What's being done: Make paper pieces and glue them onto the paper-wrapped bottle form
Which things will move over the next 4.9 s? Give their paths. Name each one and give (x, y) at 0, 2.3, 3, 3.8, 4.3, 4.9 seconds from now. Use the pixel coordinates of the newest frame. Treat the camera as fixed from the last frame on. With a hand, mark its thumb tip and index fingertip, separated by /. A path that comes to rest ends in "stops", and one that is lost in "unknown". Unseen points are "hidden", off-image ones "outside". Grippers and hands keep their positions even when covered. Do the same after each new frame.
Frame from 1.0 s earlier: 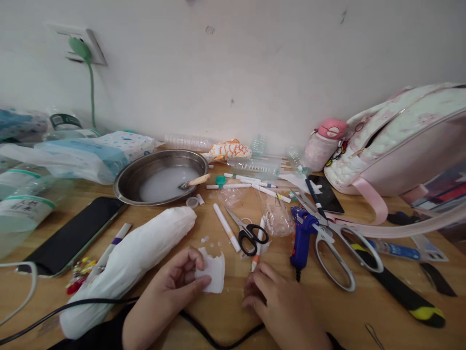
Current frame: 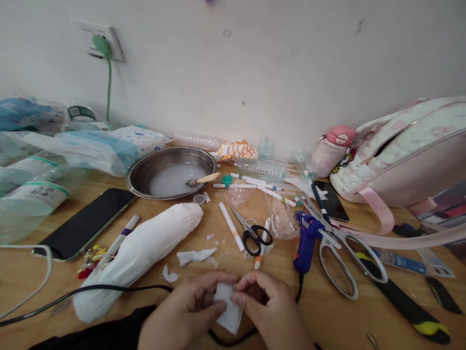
white tissue paper piece: (229, 308) (218, 292) (214, 296) (214, 296) (215, 298) (216, 292)
wooden-handled paintbrush: (204, 180) (204, 180) (200, 177) (221, 173) (231, 164) (212, 175)
left hand: (231, 304)/(243, 286) (216, 302)/(222, 285) (224, 298)/(208, 283) (224, 297)/(214, 284) (219, 299)/(216, 287) (214, 297)/(215, 276)
right hand: (236, 295)/(236, 295) (224, 222)/(227, 209) (202, 167)/(205, 171) (233, 154)/(233, 163) (242, 147)/(240, 155) (225, 177)/(204, 177)

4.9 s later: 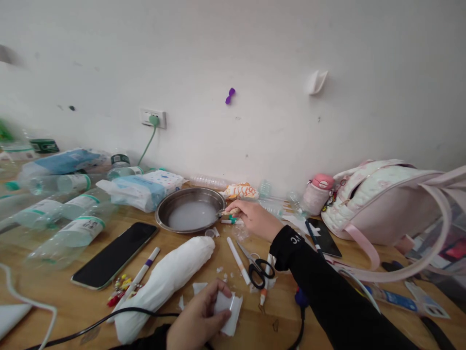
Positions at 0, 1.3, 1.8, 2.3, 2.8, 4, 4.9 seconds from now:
white tissue paper piece: (230, 312) (230, 312) (230, 313) (229, 312) (230, 303) stops
wooden-handled paintbrush: (226, 212) (242, 190) (247, 203) (269, 266) (257, 274) (263, 257) (257, 263)
left hand: (230, 315)/(229, 299) (234, 315)/(230, 298) (234, 317)/(230, 299) (238, 309)/(228, 296) (237, 298)/(233, 290) stops
right hand: (238, 214)/(225, 214) (249, 184)/(246, 184) (255, 193)/(255, 198) (281, 225)/(280, 235) (265, 233)/(265, 243) (273, 227)/(273, 234) (267, 231)/(268, 240)

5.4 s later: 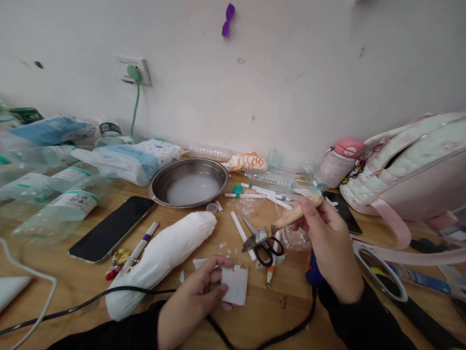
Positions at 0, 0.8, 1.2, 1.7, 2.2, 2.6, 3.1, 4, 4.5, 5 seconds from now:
white tissue paper piece: (234, 286) (235, 290) (239, 298) (241, 296) (240, 301) (240, 302) (239, 307) (240, 307) (236, 306) (240, 303)
wooden-handled paintbrush: (280, 225) (214, 192) stops
left hand: (236, 287)/(232, 270) (240, 291)/(232, 267) (246, 300)/(238, 277) (238, 282)/(234, 277) (240, 286)/(234, 279) (242, 296)/(235, 277) (244, 307)/(237, 287) (243, 302)/(236, 295) stops
right hand: (303, 201)/(298, 208) (255, 267)/(258, 291) (247, 293)/(250, 307) (246, 295)/(253, 309) (247, 303)/(253, 314) (248, 304)/(253, 315) (244, 307)/(246, 320) (250, 299)/(244, 316) (239, 306)/(242, 318) (240, 305)/(243, 305)

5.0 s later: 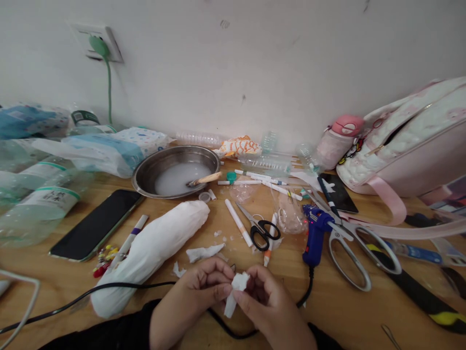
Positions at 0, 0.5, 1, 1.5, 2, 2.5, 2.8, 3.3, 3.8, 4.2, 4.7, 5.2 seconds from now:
white tissue paper piece: (236, 291) (241, 284) (238, 290) (239, 284) (235, 288) (230, 309) (234, 297) (231, 299) (236, 295) (235, 296) (233, 283) (231, 279)
left hand: (239, 290)/(233, 283) (241, 295)/(234, 275) (243, 297)/(237, 284) (243, 295)/(232, 299) (237, 294)/(233, 302) (239, 298)/(233, 297) (236, 287)/(229, 299) (237, 291)/(232, 299) (235, 300)/(230, 308) (234, 302)/(228, 307) (237, 282)/(227, 291) (235, 283)/(231, 274)
right hand: (236, 292)/(239, 291) (238, 285)/(238, 289) (240, 278)/(239, 291) (244, 277)/(242, 282) (240, 291)/(232, 285) (237, 291)/(238, 307) (244, 282)/(241, 300) (237, 293)/(239, 295) (240, 291)/(237, 291) (240, 286)/(242, 299) (245, 288)/(237, 285) (243, 281)/(243, 294)

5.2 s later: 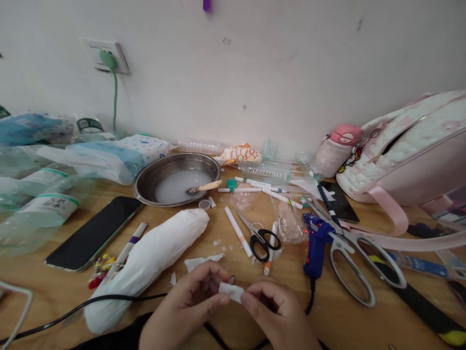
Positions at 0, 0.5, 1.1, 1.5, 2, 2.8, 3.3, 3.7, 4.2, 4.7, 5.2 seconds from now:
white tissue paper piece: (231, 292) (232, 289) (231, 320) (234, 322) (232, 307) (236, 336) (232, 290) (234, 290) (237, 298) (235, 295) (234, 291)
left hand: (234, 296)/(231, 286) (240, 294)/(229, 304) (233, 320)/(227, 326) (234, 323)/(229, 329) (238, 287)/(229, 301) (233, 302)/(228, 313) (235, 277)/(227, 288) (237, 289)/(226, 293) (246, 313)/(229, 315) (244, 308)/(224, 313) (245, 304)/(226, 309)
right hand: (243, 294)/(242, 307) (234, 305)/(237, 319) (233, 311)/(234, 316) (234, 311)/(236, 318) (233, 302)/(233, 310) (237, 318)/(227, 349) (240, 291)/(241, 304) (241, 293)/(241, 297) (248, 285)/(247, 294) (243, 293)/(240, 300) (247, 280)/(244, 288)

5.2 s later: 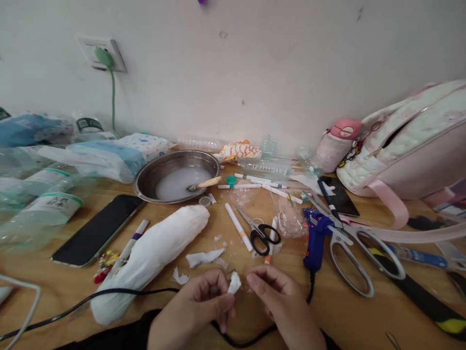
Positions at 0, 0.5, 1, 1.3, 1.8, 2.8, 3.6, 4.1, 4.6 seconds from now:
white tissue paper piece: (234, 284) (237, 298) (229, 318) (230, 307) (227, 292) (235, 292) (237, 296) (239, 291) (237, 288)
left hand: (244, 296)/(226, 301) (245, 314)/(229, 316) (243, 298)/(233, 303) (241, 287)/(230, 301) (233, 272)/(228, 290) (235, 275)/(231, 290) (240, 287)/(228, 295) (240, 288)/(229, 298) (240, 289)/(230, 319)
right hand: (247, 274)/(244, 281) (239, 299)/(240, 304) (232, 305)/(236, 314) (238, 288)/(237, 303) (247, 277)/(245, 279) (237, 292)/(237, 301) (239, 294)/(240, 304) (240, 285)/(243, 297) (244, 287)/(246, 299)

